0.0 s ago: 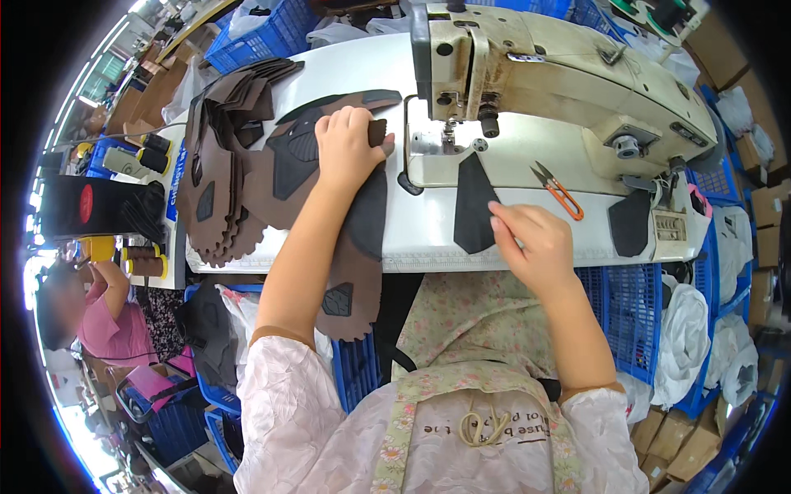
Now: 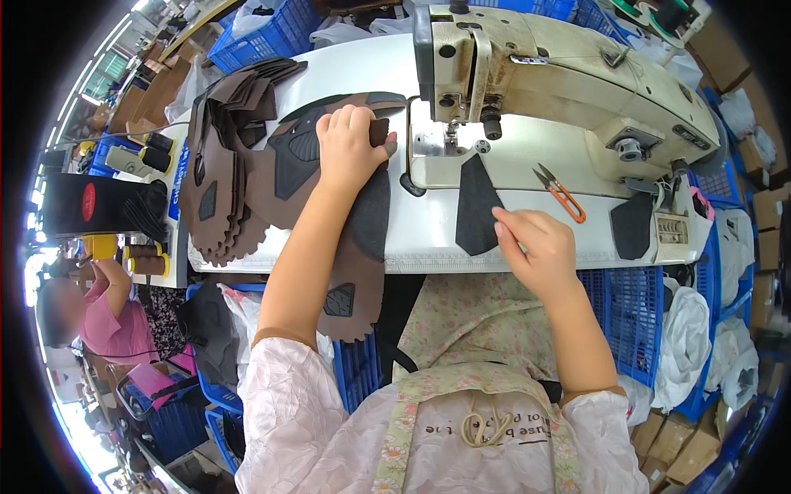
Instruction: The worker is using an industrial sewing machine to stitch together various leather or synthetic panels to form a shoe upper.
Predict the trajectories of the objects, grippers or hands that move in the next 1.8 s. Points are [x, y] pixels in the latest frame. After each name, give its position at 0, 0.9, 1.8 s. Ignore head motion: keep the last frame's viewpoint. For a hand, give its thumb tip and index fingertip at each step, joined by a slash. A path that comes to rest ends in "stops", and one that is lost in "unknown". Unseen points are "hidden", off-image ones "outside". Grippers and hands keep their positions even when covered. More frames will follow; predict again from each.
bunch of brown leather shoe panels with black patches: [337, 180] [129, 250] [313, 111]
left hand: [391, 139]/[370, 122] [70, 176]/[58, 175] [377, 160]/[385, 145]
right hand: [499, 225]/[497, 212] [527, 246]/[525, 235] [455, 328]/[452, 324]

